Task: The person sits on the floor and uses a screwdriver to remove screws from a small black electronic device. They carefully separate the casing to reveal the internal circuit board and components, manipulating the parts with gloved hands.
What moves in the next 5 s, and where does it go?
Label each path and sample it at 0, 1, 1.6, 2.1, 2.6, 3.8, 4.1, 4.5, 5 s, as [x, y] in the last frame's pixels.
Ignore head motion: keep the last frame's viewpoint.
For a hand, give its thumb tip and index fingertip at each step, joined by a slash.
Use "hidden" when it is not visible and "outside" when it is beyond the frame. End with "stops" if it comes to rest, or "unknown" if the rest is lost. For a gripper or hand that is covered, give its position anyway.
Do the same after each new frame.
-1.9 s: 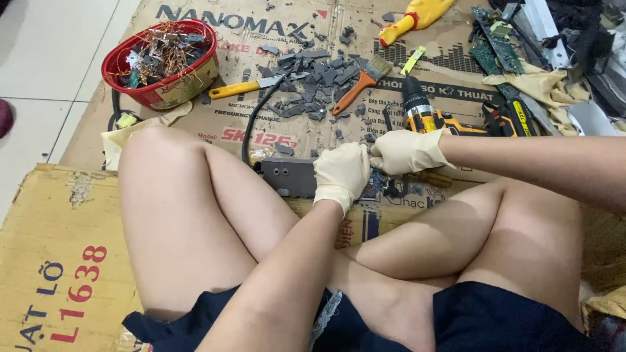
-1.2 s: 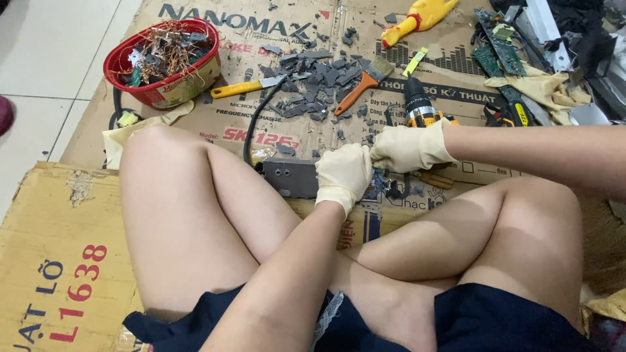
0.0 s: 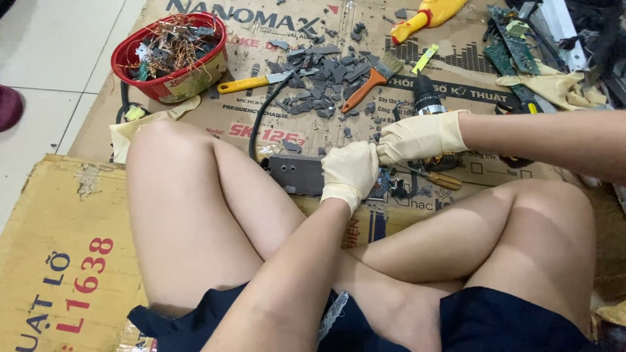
dark gray electronic module with cables: [319, 176] [318, 178] [370, 188] [357, 187] [388, 132] [386, 143] [388, 147] [378, 144] [375, 145]
left hand: [375, 148]/[365, 160] [373, 138]/[360, 154] [355, 153]/[340, 158] [351, 185]/[374, 192] [392, 124]/[387, 137] [386, 157]/[364, 171] [386, 152]/[360, 179] [372, 150]/[349, 171] [370, 151]/[348, 171]
right hand: [383, 151]/[389, 153] [387, 159]/[389, 156] [408, 155]/[413, 152] [417, 171]/[419, 169] [445, 145]/[448, 155] [385, 186]/[382, 196] [397, 183]/[401, 191] [410, 168]/[408, 179] [414, 173]/[408, 175]

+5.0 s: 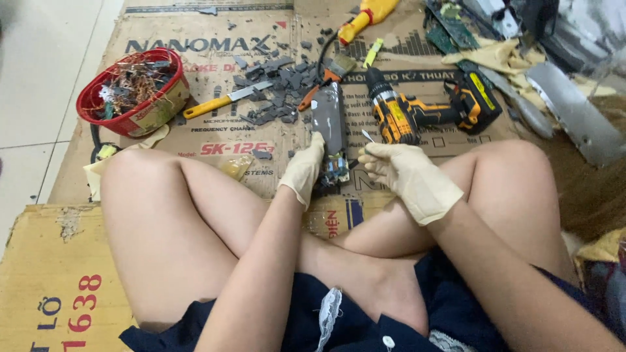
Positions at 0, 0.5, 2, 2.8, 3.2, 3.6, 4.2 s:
dark gray electronic module with cables: [330, 127] [332, 97] [331, 127] [335, 127] [332, 124] [327, 128] [324, 126]
left hand: [323, 132]/[313, 158] [316, 142]/[316, 165] [322, 131]/[318, 154] [312, 135]/[319, 158] [313, 130]/[319, 157] [315, 137]/[313, 156] [304, 132]/[314, 156]
right hand: [363, 143]/[361, 146] [210, 63]/[216, 69] [337, 159]/[348, 186] [344, 157]/[344, 181] [337, 167]/[355, 174] [335, 171]/[347, 173] [359, 165]/[361, 163]

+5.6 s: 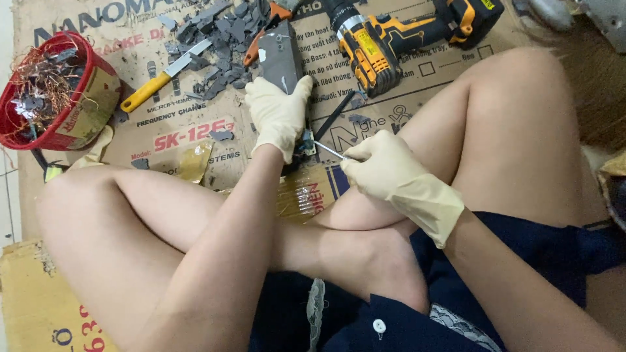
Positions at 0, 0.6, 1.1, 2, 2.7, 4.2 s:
left hand: [308, 78]/[257, 82] [316, 82]/[271, 90] stops
right hand: [346, 165]/[344, 156] [345, 167]/[343, 173] [342, 174]/[337, 168] [337, 170]/[335, 170] [334, 172]/[332, 163] [325, 166]/[326, 175]

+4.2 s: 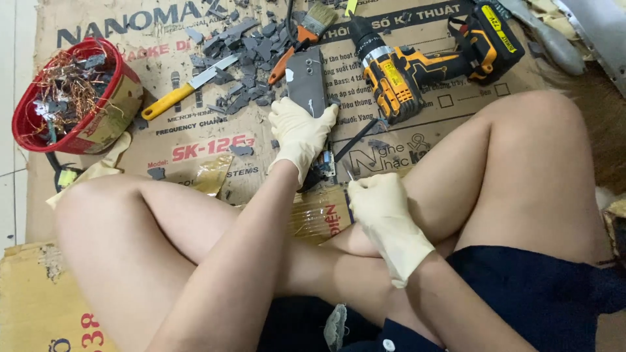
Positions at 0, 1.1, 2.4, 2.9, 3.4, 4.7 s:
screwdriver with amber handle: [356, 183] [387, 138] stops
right hand: [347, 184]/[348, 192] [333, 169]/[344, 169] [330, 165]/[336, 169] stops

